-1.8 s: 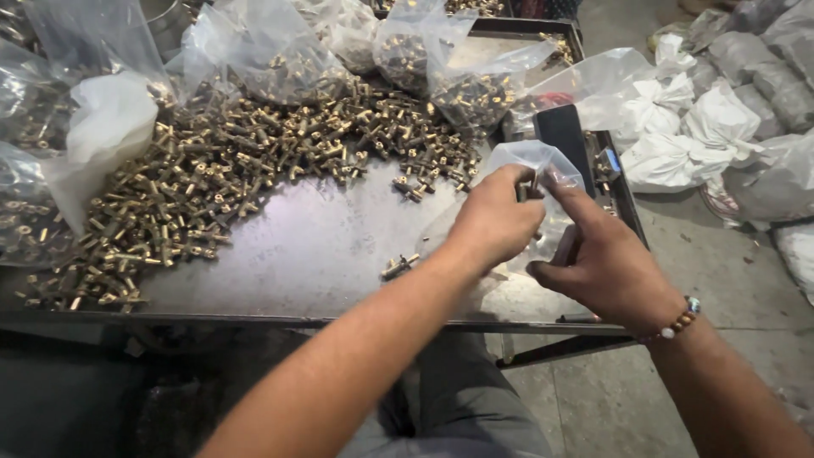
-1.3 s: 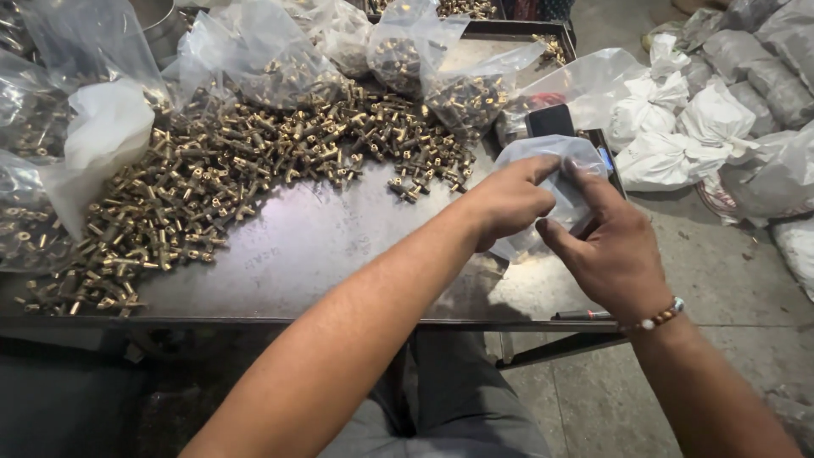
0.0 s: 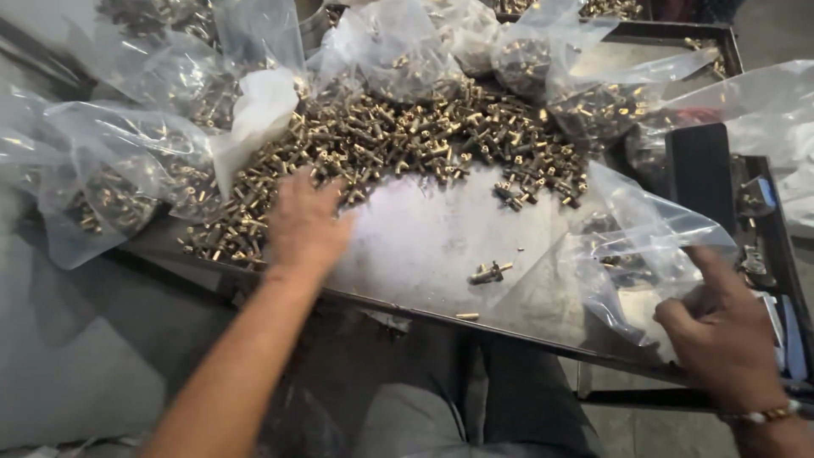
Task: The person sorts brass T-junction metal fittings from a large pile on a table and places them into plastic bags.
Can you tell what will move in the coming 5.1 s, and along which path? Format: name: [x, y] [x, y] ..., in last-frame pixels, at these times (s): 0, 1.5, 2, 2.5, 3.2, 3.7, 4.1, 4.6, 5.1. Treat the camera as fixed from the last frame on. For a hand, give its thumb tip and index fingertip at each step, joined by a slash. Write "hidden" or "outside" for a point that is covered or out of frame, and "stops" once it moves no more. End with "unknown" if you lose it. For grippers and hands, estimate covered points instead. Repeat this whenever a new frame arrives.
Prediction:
clear plastic bag: [630, 254] [629, 252] [632, 251] [632, 248] [634, 246] [651, 236] [651, 236] [651, 236] [619, 201]
handful of brass T-fittings: hidden [483, 284] [483, 284] [482, 279] [533, 282] [498, 276] [493, 276] [493, 245] [570, 219]
left hand: [363, 218]/[349, 184] [391, 243]/[383, 229] [434, 279]/[427, 266] [493, 288]/[465, 256] [560, 311]/[540, 282] [526, 291]/[511, 270] [508, 290]/[506, 267] [520, 255]/[519, 235] [596, 207]/[592, 207]
right hand: [662, 309]/[682, 255] [652, 308]/[672, 259] [651, 306]/[672, 255] [652, 305]/[672, 255] [646, 297]/[673, 238] outside/[699, 413] [625, 452]/[625, 385] [585, 259]/[577, 230] [603, 264]/[603, 201]

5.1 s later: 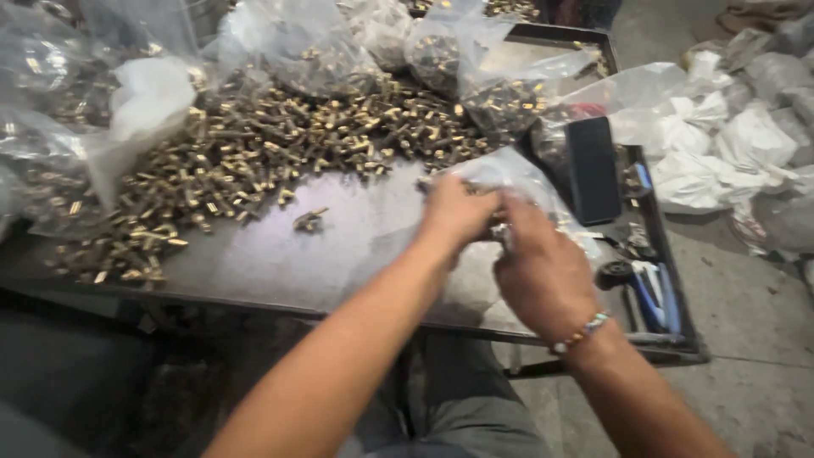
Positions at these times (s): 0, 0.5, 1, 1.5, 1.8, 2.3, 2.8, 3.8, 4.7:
clear plastic bag: [515, 191] [517, 227] [516, 228] [518, 228] [518, 225] [516, 228] [510, 230] [525, 207] [519, 232]
handful of brass T-fittings: hidden hidden [342, 252] [355, 261] [351, 256] [397, 261] [375, 256] [517, 229] hidden
left hand: [506, 197]/[503, 198] [323, 204]/[286, 161] [346, 270]/[336, 209] [343, 298]/[340, 248] [344, 285]/[337, 233] [415, 288]/[402, 245] [391, 234]/[395, 231] [514, 167]/[528, 174] [299, 198]/[280, 159]
right hand: [515, 250]/[510, 192] [526, 267]/[545, 212] [521, 281]/[545, 223] [522, 281]/[547, 223] [521, 280]/[544, 222] [523, 277]/[546, 220] [527, 267]/[548, 206] [512, 259]/[538, 186] [531, 284]/[550, 238]

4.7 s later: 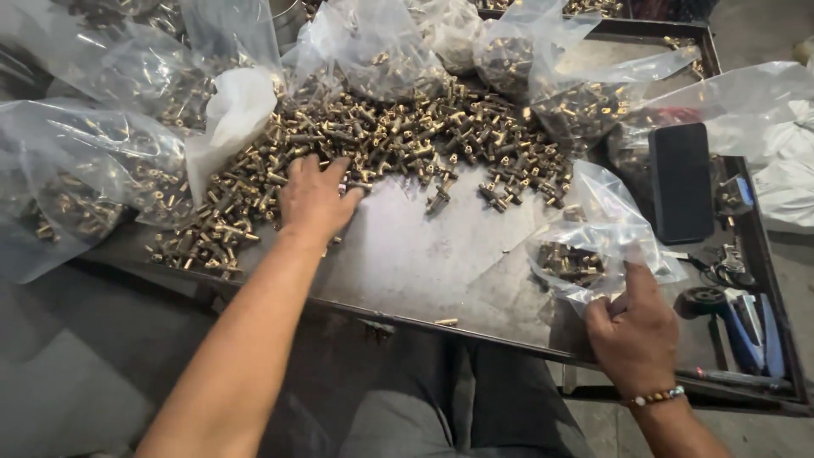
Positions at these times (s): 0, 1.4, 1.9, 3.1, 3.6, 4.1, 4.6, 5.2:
clear plastic bag: [595, 242] [591, 242] [594, 241] [594, 240] [582, 233] [620, 222] [637, 224] [599, 250]
handful of brass T-fittings: hidden [419, 273] [458, 297] [484, 295] [492, 295] [603, 238] hidden hidden
left hand: [362, 192]/[346, 154] [393, 280]/[415, 253] [423, 249]/[429, 229] [474, 316]/[504, 273] [482, 310]/[496, 289] [621, 266]/[619, 186] [514, 240]/[512, 216] [420, 259]/[418, 215]
right hand: [600, 298]/[626, 249] [597, 297]/[621, 242] [597, 294]/[624, 240] [598, 292]/[625, 236] [599, 279]/[620, 214] [606, 275]/[654, 200] [650, 234]/[677, 174] [586, 299]/[623, 254]

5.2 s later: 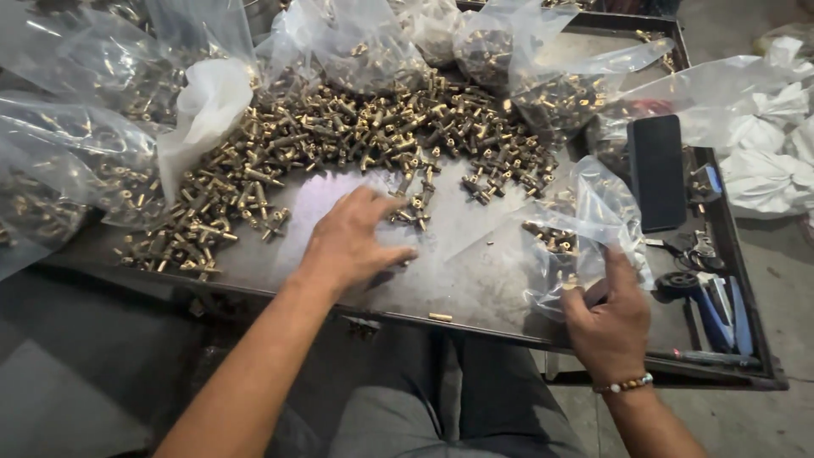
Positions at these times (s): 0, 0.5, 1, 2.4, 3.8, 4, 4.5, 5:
clear plastic bag: [582, 235] [581, 235] [579, 237] [582, 235] [595, 227] [601, 204] [601, 210] [592, 217]
handful of brass T-fittings: [410, 211] [411, 252] [405, 264] [398, 249] [587, 191] [613, 222] hidden hidden
left hand: [406, 250]/[403, 205] [393, 236]/[421, 220] [404, 305]/[392, 233] [395, 259]/[401, 236] [590, 220]/[596, 184] [610, 233]/[627, 200] [539, 217]/[547, 190] [507, 192]/[491, 191]
right hand: [572, 284]/[606, 239] [568, 283]/[601, 232] [569, 283]/[603, 231] [590, 278]/[621, 214] [585, 256]/[605, 178] [597, 251]/[624, 169] [621, 250]/[631, 180] [616, 237]/[629, 174]

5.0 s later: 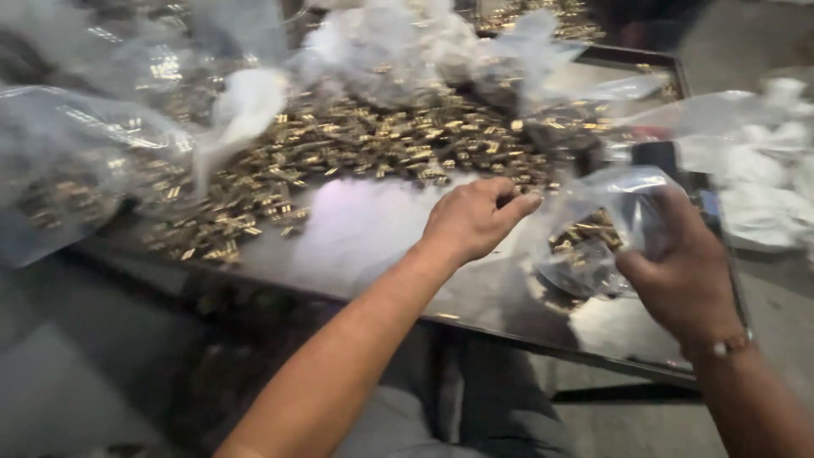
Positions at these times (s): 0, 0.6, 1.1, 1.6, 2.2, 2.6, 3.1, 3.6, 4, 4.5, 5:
clear plastic bag: [600, 232] [574, 245] [580, 249] [582, 248] [584, 246] [581, 247] [620, 228] [613, 226] [588, 251] [575, 249] [575, 251]
handful of brass T-fittings: hidden [295, 212] [409, 244] [409, 244] [432, 244] [444, 252] [614, 227] hidden hidden hidden hidden
handful of brass T-fittings: hidden hidden hidden hidden hidden hidden hidden hidden [443, 165] [432, 203] [439, 242]
left hand: [520, 203]/[504, 202] [297, 229]/[292, 190] [365, 245]/[369, 205] [356, 252]/[364, 211] [447, 283]/[455, 208] [458, 260]/[447, 243] [616, 170]/[621, 190] [576, 259]/[580, 232] [463, 179]/[450, 142] [432, 225]/[436, 183] [369, 230]/[373, 211]
right hand: [622, 251]/[638, 192] [583, 292]/[618, 237] [585, 296]/[621, 239] [587, 294]/[622, 239] [590, 293]/[624, 239] [595, 285]/[619, 230] [595, 255]/[614, 184] [644, 246]/[656, 183] [595, 297]/[622, 242] [585, 300]/[609, 246] [586, 301]/[609, 245]

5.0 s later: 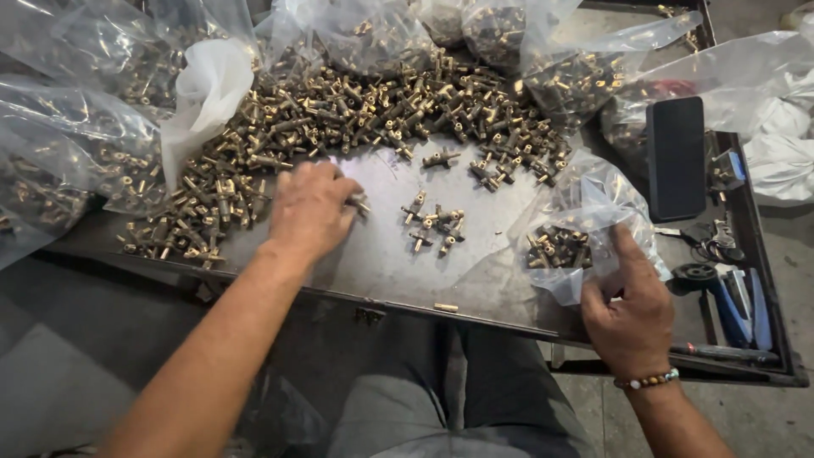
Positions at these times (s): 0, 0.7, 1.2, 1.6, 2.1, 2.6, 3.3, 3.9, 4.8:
clear plastic bag: [582, 229] [587, 228] [589, 229] [586, 228] [584, 227] [578, 231] [602, 217] stops
handful of brass T-fittings: [434, 225] [438, 226] [443, 229] [443, 229] [463, 232] [449, 233] hidden hidden hidden
brass T-fitting: hidden hidden hidden hidden hidden hidden [520, 295] [535, 264] hidden
left hand: [356, 216]/[359, 195] [425, 241]/[430, 200] [431, 196]/[434, 164] [424, 173]/[445, 153] [482, 250]/[475, 217] [482, 228]/[471, 224] [580, 264]/[579, 224] [552, 282]/[545, 255] [450, 185]/[452, 158]
right hand: [594, 283]/[620, 222] [595, 283]/[621, 227] [597, 283]/[619, 225] [596, 282]/[619, 225] [595, 280]/[620, 222] [605, 261]/[615, 187] [640, 245]/[645, 172] [630, 253]/[637, 176] [625, 255]/[641, 194]

